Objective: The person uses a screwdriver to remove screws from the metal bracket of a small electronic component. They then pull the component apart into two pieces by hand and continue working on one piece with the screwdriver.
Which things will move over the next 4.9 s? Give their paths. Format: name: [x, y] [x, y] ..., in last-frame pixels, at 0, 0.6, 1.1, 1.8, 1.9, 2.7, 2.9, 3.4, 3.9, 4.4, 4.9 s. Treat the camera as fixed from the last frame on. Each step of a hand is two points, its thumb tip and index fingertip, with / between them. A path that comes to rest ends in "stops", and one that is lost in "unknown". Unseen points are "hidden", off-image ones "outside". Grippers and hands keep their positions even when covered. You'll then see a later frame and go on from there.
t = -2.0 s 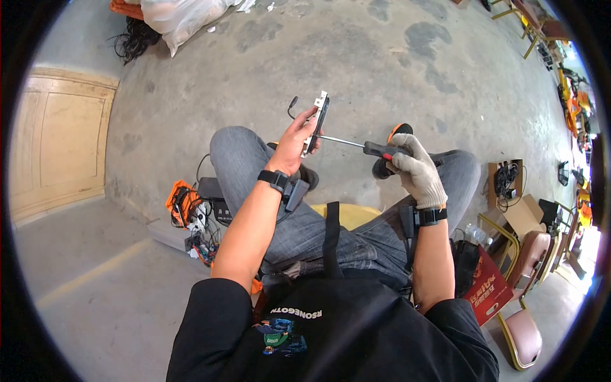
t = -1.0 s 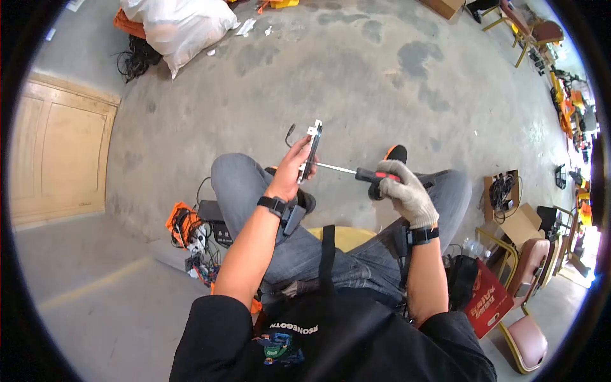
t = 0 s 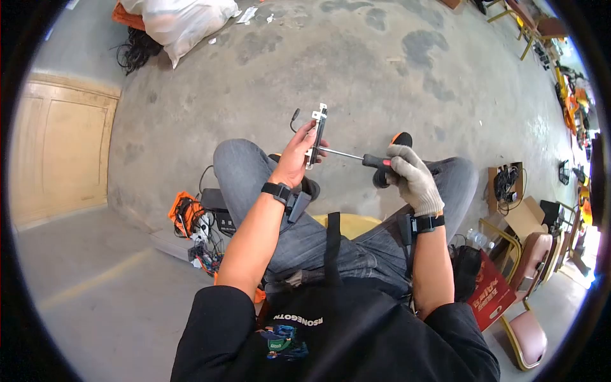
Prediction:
black and red screwdriver: [367, 159] [370, 157] [375, 153] [376, 164] [376, 164] [408, 140] [396, 114] [407, 126] [382, 136] [362, 157] [354, 168]
white display module with cable: [316, 136] [316, 134] [304, 134] [300, 131] [300, 132] [318, 122] [319, 132] [332, 130] [332, 136] [341, 152] [342, 161]
dark oval display cover: [320, 138] [320, 135] [308, 133] [304, 132] [302, 134] [322, 124] [323, 132] [335, 130] [336, 136] [346, 153] [346, 160]
left hand: [313, 131]/[318, 122] [312, 131]/[317, 122] [294, 126]/[312, 127] [295, 135]/[309, 125] [295, 136]/[308, 125] [326, 128]/[328, 126] [326, 132]/[323, 130] [339, 131]/[333, 128] [322, 133]/[336, 125] [333, 152]/[344, 142] [334, 152]/[344, 146]
right hand: [397, 157]/[388, 151] [398, 161]/[392, 151] [403, 157]/[398, 149] [400, 163]/[394, 158] [399, 163]/[393, 158] [418, 133]/[409, 133] [400, 124]/[391, 124] [401, 125]/[392, 130] [363, 136]/[361, 134] [340, 165]/[341, 154] [333, 173]/[342, 166]

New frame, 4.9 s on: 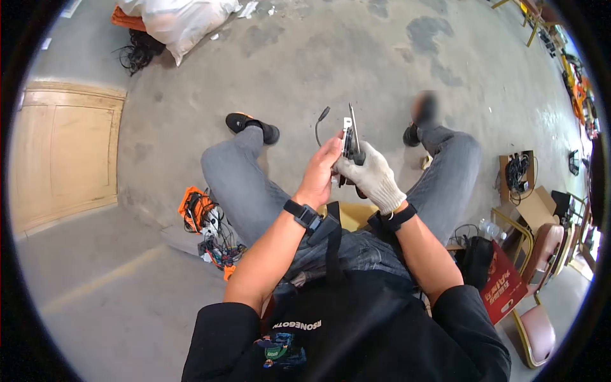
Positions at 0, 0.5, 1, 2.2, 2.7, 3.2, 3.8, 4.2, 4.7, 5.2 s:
black and red screwdriver: [359, 155] [377, 148] [392, 145] [385, 147] [390, 146] [376, 153] [368, 152] stops
white display module with cable: [346, 148] [329, 149] [321, 146] [325, 153] [330, 153] [339, 152] [339, 152] [340, 153] [341, 154] [344, 157]
dark oval display cover: [350, 147] [360, 152] [380, 148] [360, 150] [362, 147] [350, 158] stops
left hand: [336, 139]/[347, 132] [306, 130]/[334, 130] [323, 135]/[332, 132] [330, 137]/[337, 147] [340, 150]/[342, 152] [342, 143]/[357, 147] [354, 158]/[358, 151] [354, 158]/[358, 152] [353, 159]/[359, 152] [357, 161]/[362, 157]
right hand: [337, 161]/[347, 153] [358, 153]/[355, 150] [372, 141]/[376, 146] [366, 154]/[363, 143] [371, 153]/[369, 140] [358, 162]/[354, 149] [352, 162]/[358, 146] [352, 162]/[361, 141] [358, 153]/[360, 145] [358, 153]/[361, 150]

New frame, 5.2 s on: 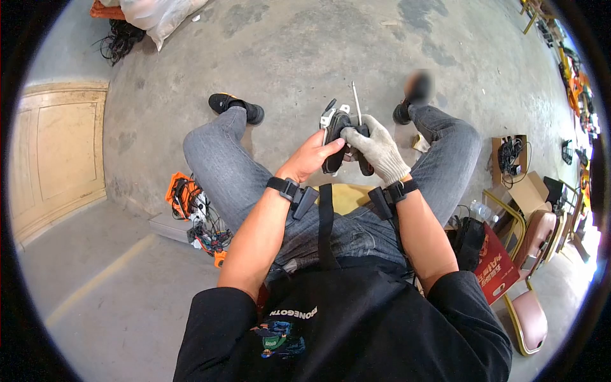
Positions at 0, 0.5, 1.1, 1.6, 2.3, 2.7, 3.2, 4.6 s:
black and red screwdriver: [362, 129] [362, 129] [372, 125] [366, 132] [380, 129] [379, 130] [378, 128] [385, 135]
white display module with cable: [332, 137] [334, 139] [335, 140] [339, 147] [346, 135] [345, 138] [344, 136] [296, 121]
dark oval display cover: [336, 142] [336, 144] [337, 143] [339, 149] [348, 131] [347, 135] [345, 134] [294, 121]
left hand: [346, 140]/[351, 136] [346, 143]/[350, 139] [345, 143]/[350, 140] [347, 148]/[353, 148] [334, 132]/[338, 134] [342, 144]/[345, 140] [342, 148]/[345, 142] [298, 111]/[306, 109]
right hand: [347, 133]/[351, 129] [346, 133]/[351, 129] [362, 120]/[359, 123] [351, 132]/[347, 130] [366, 116]/[366, 121] [363, 118]/[363, 123] [362, 120]/[361, 120] [381, 123]/[376, 123]

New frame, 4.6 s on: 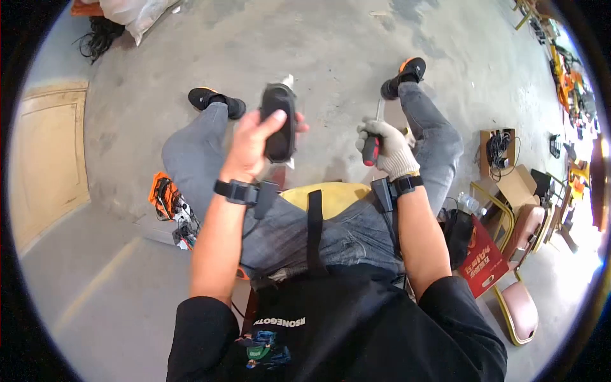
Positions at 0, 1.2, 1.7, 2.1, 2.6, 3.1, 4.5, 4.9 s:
black and red screwdriver: [375, 133] [343, 129] [342, 131] [346, 125] [340, 126] [338, 126] [338, 131] [336, 132]
white display module with cable: [281, 122] [266, 101] [274, 106] [278, 109] [270, 113] stops
dark oval display cover: [278, 122] [266, 104] [273, 105] [277, 108] [269, 112] stops
left hand: [282, 112]/[291, 109] [273, 100]/[275, 97] [276, 99]/[273, 83] [282, 107]/[288, 109] stops
right hand: [370, 120]/[365, 120] [342, 132]/[342, 136] [342, 135]/[341, 135] [347, 129]/[346, 130] [352, 139]/[346, 121] [350, 144]/[343, 120] [351, 148]/[341, 127] [349, 146]/[339, 126]

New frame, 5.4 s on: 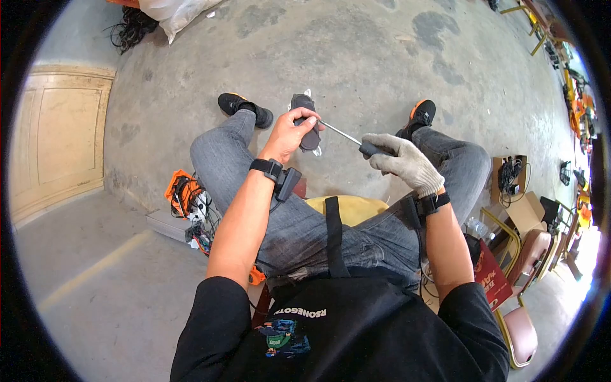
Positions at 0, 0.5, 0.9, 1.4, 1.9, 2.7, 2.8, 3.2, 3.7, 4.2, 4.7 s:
black and red screwdriver: [364, 147] [364, 146] [364, 147] [365, 140] [367, 131] [368, 128] [368, 127] [374, 122] [374, 117] stops
left hand: [315, 119]/[319, 118] [316, 119]/[319, 118] [316, 120]/[320, 119] [316, 120]/[318, 120] [315, 120]/[316, 121] [315, 119]/[317, 119] [315, 119]/[320, 114] [312, 118]/[296, 99] [317, 125]/[312, 104] [321, 126]/[319, 106] [324, 125]/[318, 103]
right hand: [376, 163]/[368, 143] [376, 162]/[367, 144] [377, 160]/[368, 144] [386, 146]/[379, 135] [397, 132]/[393, 123] [393, 137]/[394, 124] [393, 136]/[393, 125] [399, 131]/[399, 120] stops

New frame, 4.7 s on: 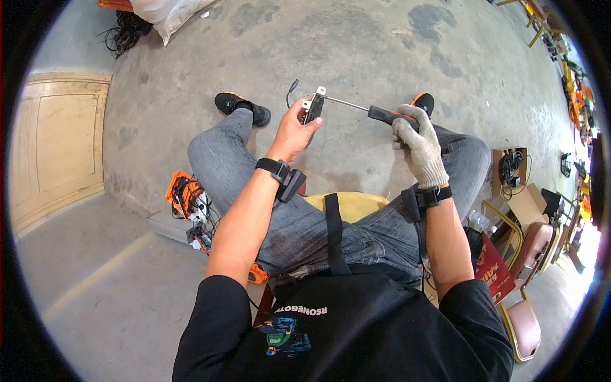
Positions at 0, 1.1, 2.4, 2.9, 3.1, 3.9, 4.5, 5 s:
right hand: [399, 122]/[398, 111] [399, 123]/[402, 112] [400, 119]/[399, 112] [399, 121]/[400, 114] [396, 121]/[398, 112] [397, 123]/[393, 120] [401, 118]/[398, 113] [398, 122]/[394, 125]

